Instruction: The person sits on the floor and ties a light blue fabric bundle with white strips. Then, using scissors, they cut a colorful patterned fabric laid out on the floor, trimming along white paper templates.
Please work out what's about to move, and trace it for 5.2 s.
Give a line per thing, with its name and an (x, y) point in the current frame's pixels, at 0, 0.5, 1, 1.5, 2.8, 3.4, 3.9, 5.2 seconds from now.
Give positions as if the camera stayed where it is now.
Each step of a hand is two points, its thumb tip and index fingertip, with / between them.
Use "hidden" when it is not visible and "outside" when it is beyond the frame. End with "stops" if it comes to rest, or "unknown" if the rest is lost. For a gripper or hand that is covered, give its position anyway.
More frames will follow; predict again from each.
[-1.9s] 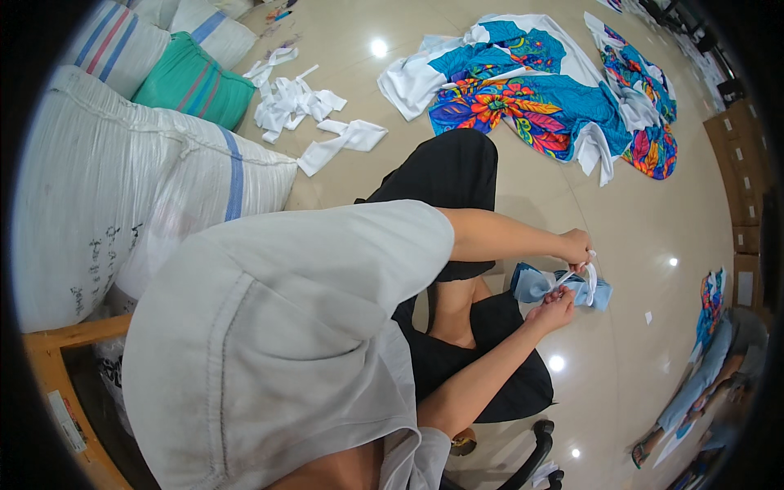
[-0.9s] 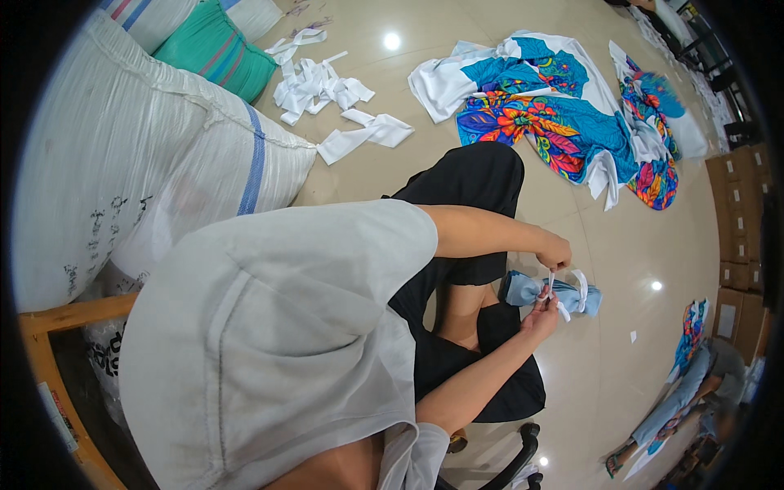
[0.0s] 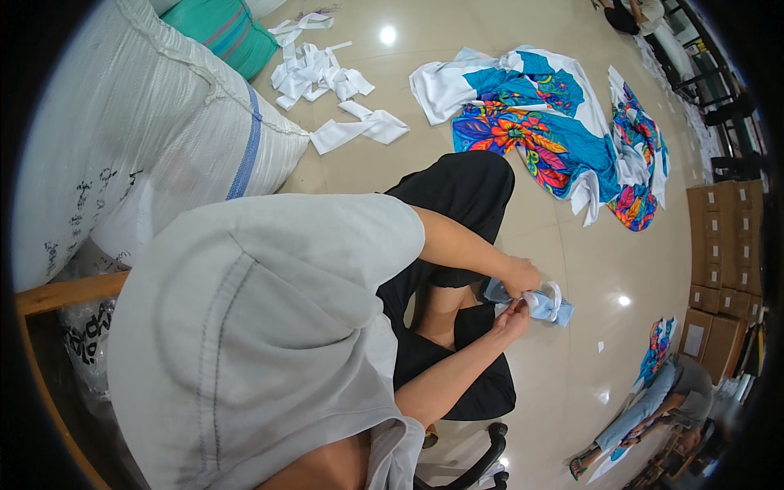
black scissors: hidden hidden hidden hidden (513, 417) (552, 341) (563, 348) (531, 341)
square white fabric scrap: hidden hidden hidden hidden hidden (570, 312) (577, 271) hidden
left hand: (520, 297)/(522, 293) (522, 292)/(519, 286) (522, 289)/(520, 285) (526, 283)/(524, 279) (578, 300)/(579, 300) (578, 317)/(578, 317) (585, 269)/(589, 263) (556, 259)/(559, 250)
right hand: (528, 304)/(529, 299) (522, 297)/(530, 297) (517, 299)/(530, 299) (505, 301)/(513, 306) (500, 419)/(492, 417) (531, 345)/(542, 363) (547, 348)/(539, 371) (516, 338)/(519, 360)

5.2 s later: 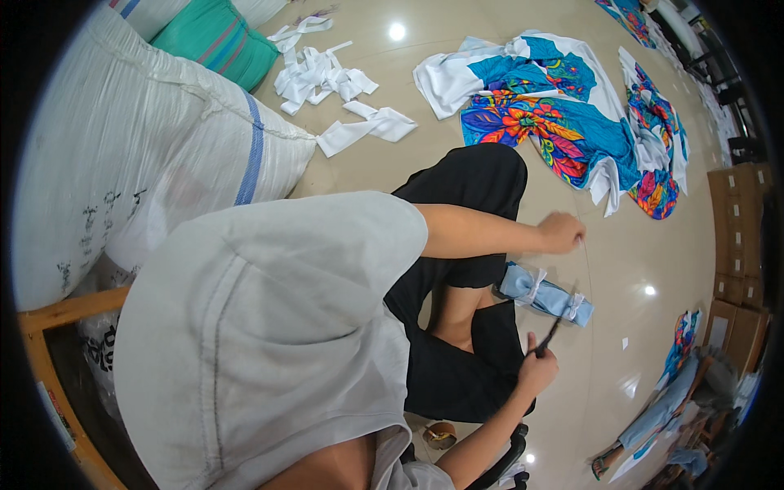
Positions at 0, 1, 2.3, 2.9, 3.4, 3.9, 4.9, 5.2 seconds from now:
light blue fabric bundle: (548, 295) (544, 304) outside hidden hidden hidden hidden hidden
white fabric tie strip: (534, 285) (542, 307) hidden hidden hidden hidden hidden hidden
black scissors: (549, 336) (535, 401) (544, 405) hidden hidden hidden hidden hidden
small white fabric scrap: (578, 238) (556, 213) (556, 213) (558, 220) (560, 226) hidden hidden hidden
left hand: (572, 249)/(576, 238) (555, 304)/(539, 310) (527, 287)/(520, 289) (548, 238)/(554, 219) (540, 266)/(563, 245) (533, 344)/(545, 336) (499, 137)/(498, 126) (517, 91)/(520, 88)
right hand: (533, 334)/(538, 356) (521, 409)/(521, 412) outside (556, 395)/(557, 396) (538, 348)/(545, 351) (537, 332)/(544, 334) (536, 338)/(542, 339) (529, 420)/(534, 422)

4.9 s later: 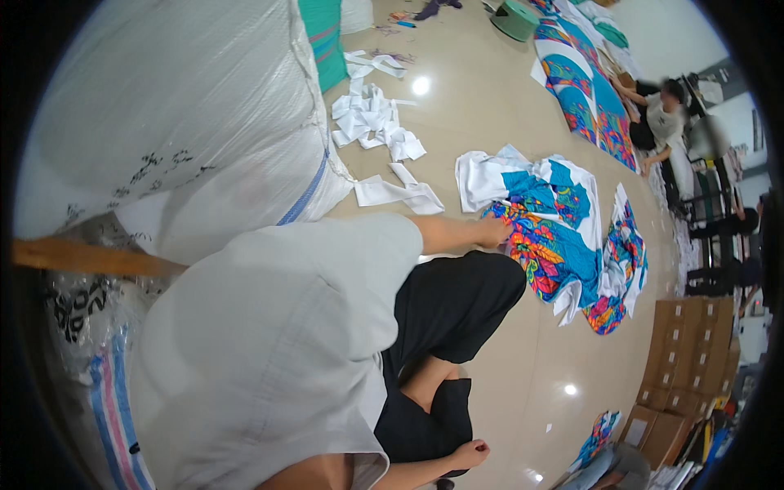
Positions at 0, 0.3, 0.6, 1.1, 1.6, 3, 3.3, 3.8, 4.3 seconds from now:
turquoise floral fabric: (551, 245) (559, 251) (547, 249) (587, 302) (593, 322) (543, 312) (525, 310) (537, 306) (537, 306)
left hand: (506, 245)/(506, 234) (545, 226)/(547, 223) (581, 216)/(582, 213) (701, 329)/(704, 324) (687, 307)/(697, 291) (478, 332)/(506, 326) (473, 301)/(488, 293) (527, 412)/(531, 413) (534, 445)/(539, 448)
right hand: (484, 410)/(488, 411) (475, 471)/(477, 474) (415, 475)/(408, 479) (437, 435)/(436, 437) (543, 410)/(545, 409) (475, 394)/(484, 391) outside (359, 469)/(354, 470) (354, 465)/(346, 464)

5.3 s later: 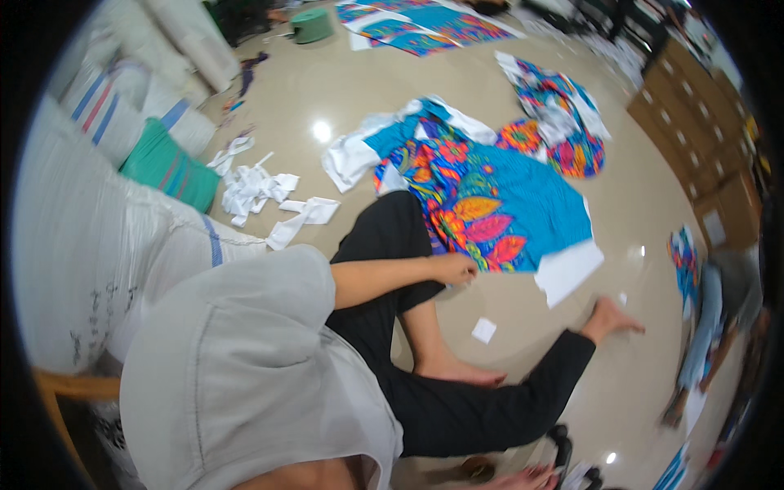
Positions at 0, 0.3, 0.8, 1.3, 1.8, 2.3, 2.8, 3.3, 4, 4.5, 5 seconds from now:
lit cigarette: hidden (603, 458) outside outside outside outside outside outside (463, 476) (467, 476) hidden
left hand: (471, 279)/(472, 276) (471, 283)/(471, 279) (469, 283)/(470, 279) (468, 284)/(468, 280) (468, 284)/(469, 281) (468, 286)/(469, 282) (468, 286)/(469, 282) (471, 283)/(472, 280) (484, 270)/(486, 267) (504, 260)/(506, 257) (516, 217)/(516, 195)
right hand: (560, 461)/(562, 456) (591, 467)/(600, 460) outside unknown

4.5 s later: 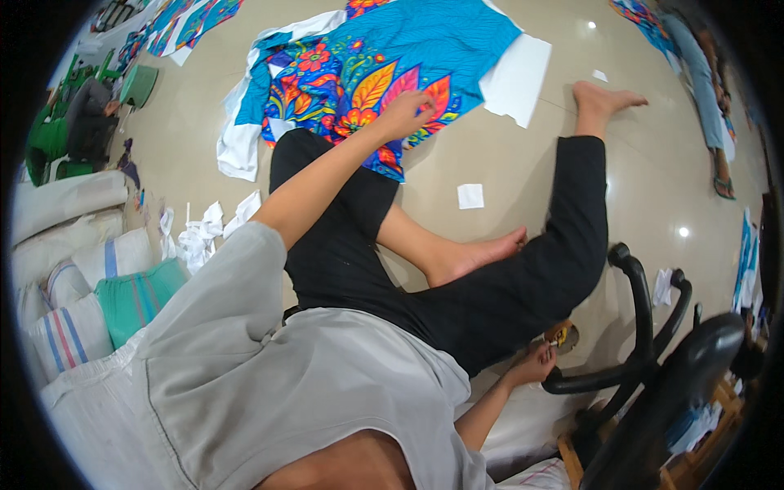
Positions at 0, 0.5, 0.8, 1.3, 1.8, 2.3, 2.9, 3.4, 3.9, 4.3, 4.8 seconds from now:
black scissors: hidden hidden hidden hidden hidden (644, 268) (470, 191) (466, 213) (447, 188) (449, 180) (454, 183)
turquoise floral fabric: (392, 71) (380, 69) (383, 70) (403, 70) (385, 75) (380, 76) (377, 78) (389, 81) (388, 83) (380, 83) (380, 81)
left hand: (432, 113)/(433, 108) (419, 62)/(404, 44) (454, 76)/(455, 50) (479, 122)/(480, 87) (432, 129)/(433, 107) (462, 95)/(456, 56) (429, 166)/(430, 115) (440, 163)/(444, 155) (439, 153)/(443, 151) stops
right hand: (549, 346)/(548, 348) (598, 212)/(603, 216) (642, 171)/(651, 167) (588, 247)/(591, 249) (585, 250)/(584, 257) (622, 266)/(613, 282) (473, 181)/(471, 201) (474, 208)/(465, 232) (457, 185)/(449, 215) (453, 180)/(457, 208) (454, 184)/(461, 209)

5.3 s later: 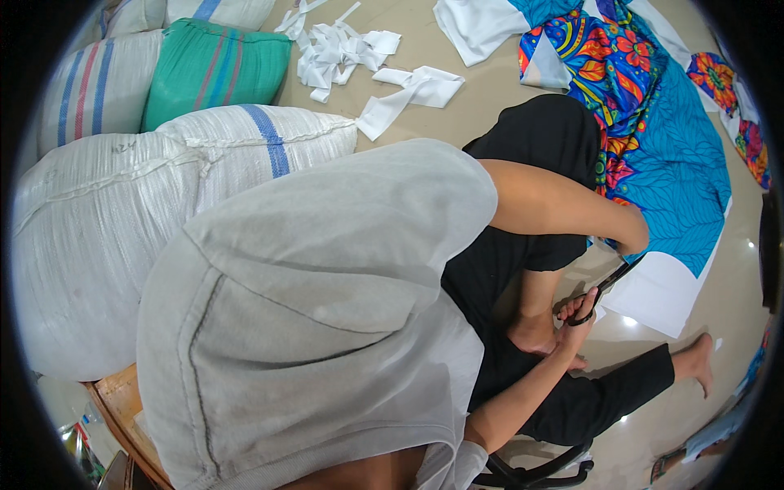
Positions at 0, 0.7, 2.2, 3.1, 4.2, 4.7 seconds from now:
black scissors: (600, 289) (600, 290) (611, 336) (606, 299) (609, 290) (622, 283)
turquoise floral fabric: (655, 147) (656, 150) (658, 161) stops
left hand: (617, 246)/(620, 245) (618, 244)/(621, 244) (623, 264)/(624, 260) stops
right hand: (598, 290)/(580, 308) (598, 291)/(578, 308) (623, 341)/(595, 344) (613, 305)/(585, 311) (607, 284)/(586, 301) (634, 281)/(605, 290)

